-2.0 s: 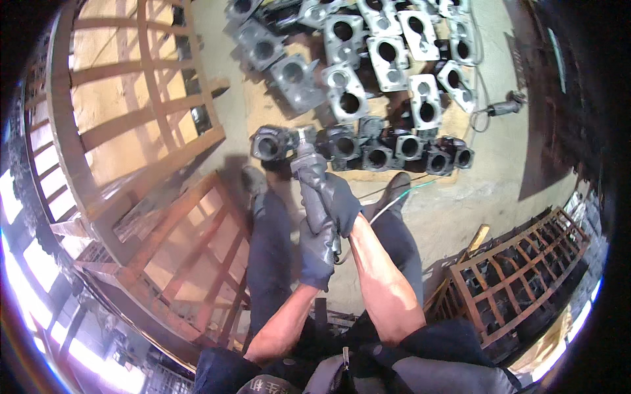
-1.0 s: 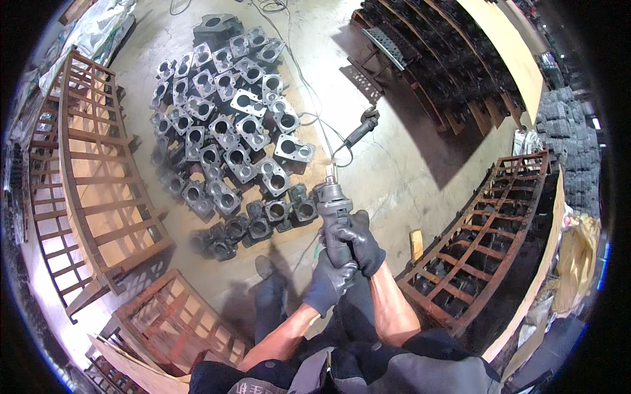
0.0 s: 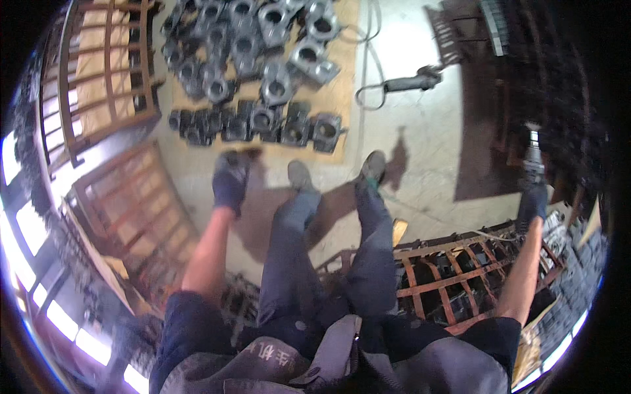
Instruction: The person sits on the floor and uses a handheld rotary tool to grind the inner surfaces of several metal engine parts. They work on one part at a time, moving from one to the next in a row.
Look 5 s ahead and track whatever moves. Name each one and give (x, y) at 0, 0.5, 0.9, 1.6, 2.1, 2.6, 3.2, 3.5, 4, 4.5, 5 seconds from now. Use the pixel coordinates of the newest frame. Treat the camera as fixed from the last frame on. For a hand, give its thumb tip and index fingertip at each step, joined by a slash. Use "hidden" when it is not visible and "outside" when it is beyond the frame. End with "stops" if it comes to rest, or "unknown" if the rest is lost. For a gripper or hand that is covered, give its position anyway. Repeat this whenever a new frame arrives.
gray straight die grinder: (532, 177) (488, 154) (471, 142) (461, 138) (463, 138) (456, 134) stops
angle grinder with red wheel: (412, 83) (412, 83) (412, 83) (412, 83) (412, 83) (412, 83) (413, 73) (413, 98) (406, 111) (377, 103) (376, 118)
left hand: (249, 156)/(242, 154) (296, 139)/(289, 129) (305, 126)/(301, 115) (307, 110)/(306, 98) (329, 123)/(331, 114) (327, 119)/(327, 108) (329, 117)/(324, 107) (359, 128)/(354, 120) (410, 131)/(398, 117) (401, 126)/(395, 122) (403, 131)/(398, 118)
right hand: (525, 180)/(531, 180) (484, 153)/(492, 157) (465, 140)/(473, 146) (458, 131)/(465, 134) (462, 133)/(468, 136) (459, 121)/(464, 125) (417, 64)/(410, 63) (427, 95)/(421, 87) (420, 108)/(413, 98) (384, 97)/(373, 89) (372, 119)/(371, 108)

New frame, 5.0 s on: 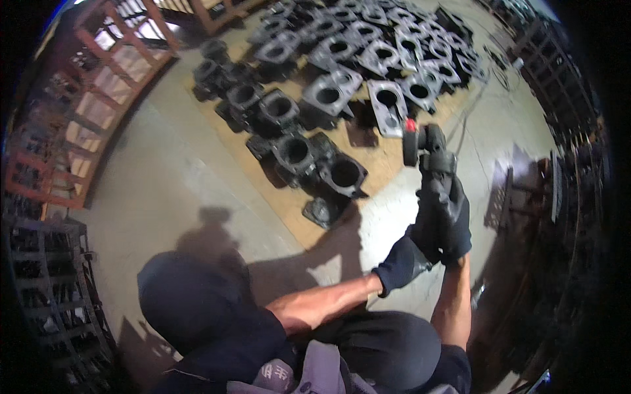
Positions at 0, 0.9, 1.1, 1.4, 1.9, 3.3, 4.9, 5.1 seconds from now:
angle grinder with red wheel: (435, 187) (401, 203) (391, 210) (381, 206) (379, 207) (364, 199) (385, 188) (378, 179)
left hand: (432, 251)/(437, 229) (437, 269)/(438, 254) (433, 262)/(438, 248) (417, 245)/(432, 238) (419, 250)/(433, 244) (403, 233)/(419, 230) (421, 232)/(432, 226) (412, 223)/(422, 218)
right hand: (432, 182)/(428, 178) (402, 230)/(410, 214) (400, 234)/(407, 218) (391, 230)/(398, 211) (392, 235)/(401, 214) (375, 223)/(382, 204) (392, 216)/(403, 200) (383, 205)/(393, 187)

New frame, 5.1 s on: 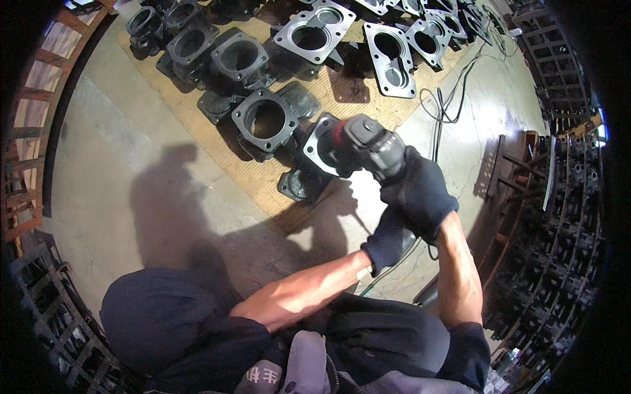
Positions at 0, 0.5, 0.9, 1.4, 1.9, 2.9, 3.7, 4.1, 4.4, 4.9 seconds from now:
angle grinder with red wheel: (394, 169) (413, 190) (403, 179) (397, 201) (395, 207) (360, 168) (331, 118) (317, 123) (333, 143) (359, 120)
left hand: (416, 203)/(426, 197) (419, 219)/(430, 211) (418, 213)/(428, 205) (421, 250)/(425, 235) (416, 249)/(420, 234) (391, 199)/(403, 191) (379, 159)/(390, 148) (376, 164)/(379, 150) (379, 167)/(386, 152) (393, 167)/(397, 155)
right hand: (390, 190)/(402, 165) (397, 208)/(407, 184) (394, 199)/(405, 177) (391, 222)/(404, 201) (386, 227)/(398, 206) (357, 190)/(365, 164) (316, 143)/(329, 114) (305, 141)/(314, 113) (317, 157)/(326, 128) (341, 139)/(350, 117)

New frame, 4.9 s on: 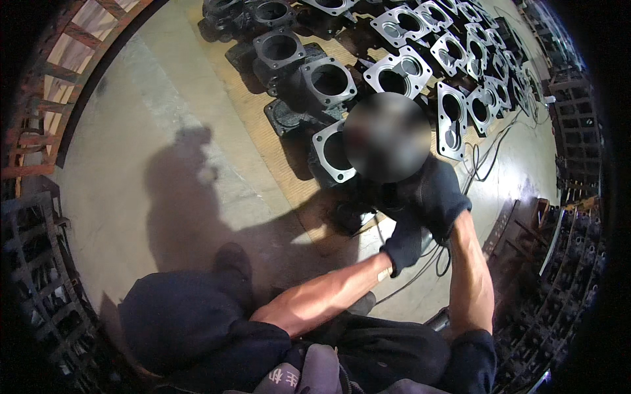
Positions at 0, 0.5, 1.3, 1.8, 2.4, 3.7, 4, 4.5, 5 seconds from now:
angle grinder with red wheel: (406, 167) (389, 161) (383, 197) (398, 191) (410, 190) (386, 175) (390, 208) (425, 176) (484, 126)
left hand: (422, 213)/(426, 202) (415, 205)/(417, 193) (405, 227)/(411, 218) (418, 225)/(429, 219) (429, 232)/(436, 226) (413, 218)/(416, 207) (420, 243)/(427, 235) (410, 242)/(394, 222) (473, 221)/(473, 198)
right hand: (395, 184)/(405, 166) (378, 170)/(392, 151) (381, 215)/(392, 190) (398, 214)/(409, 188) (400, 210)/(414, 187) (377, 196)/(388, 172) (391, 231)/(404, 208) (416, 181)/(419, 160) (463, 151)/(465, 139)

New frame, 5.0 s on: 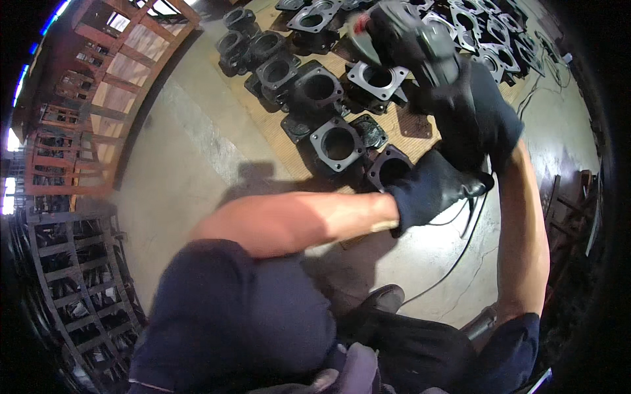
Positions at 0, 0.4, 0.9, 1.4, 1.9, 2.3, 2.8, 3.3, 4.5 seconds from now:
angle grinder with red wheel: (440, 84) (420, 191) (397, 195) (389, 166) (386, 146) (359, 129) (356, 94) (338, 100) (368, 145)
left hand: (467, 187)/(466, 165) (443, 251)/(452, 236) (424, 244)/(432, 237) (423, 219)/(432, 207) (412, 211)/(424, 200) (398, 188)/(408, 180) (392, 152)/(401, 141) (384, 152)/(393, 140) (402, 194)/(416, 186)
right hand: (422, 113)/(417, 101) (410, 208)/(424, 187) (388, 205)/(403, 185) (374, 168)/(393, 156) (367, 151)/(383, 135) (343, 132)/(359, 121) (352, 106)/(360, 91) (337, 110)/(346, 93) (358, 155)/(369, 138)

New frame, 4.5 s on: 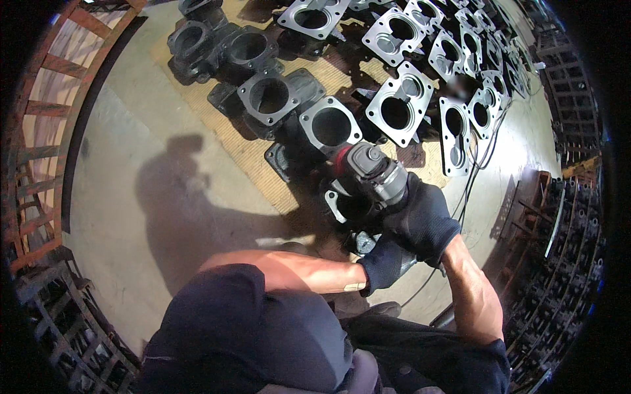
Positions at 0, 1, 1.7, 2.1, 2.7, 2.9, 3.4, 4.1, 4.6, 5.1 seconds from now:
angle grinder with red wheel: (391, 190) (392, 199) (405, 169) (381, 138) (424, 104) (455, 81) (385, 115) (352, 119) (338, 109) (336, 96)
left hand: (421, 242)/(430, 230) (425, 238)/(434, 227) (423, 235)/(429, 223) (411, 204)/(415, 190) (452, 176)/(449, 153) (455, 164)/(459, 159) (421, 182)/(421, 175) (394, 187)/(399, 184) (388, 172)/(394, 170) (388, 160)/(391, 160)
right hand: (390, 212)/(397, 187) (389, 216)/(405, 195) (390, 187)/(402, 169) (378, 164)/(387, 140) (415, 126)/(417, 101) (437, 108)/(439, 97) (378, 141)/(377, 112) (349, 139)/(353, 111) (336, 125)/(340, 101) (331, 116)/(332, 93)

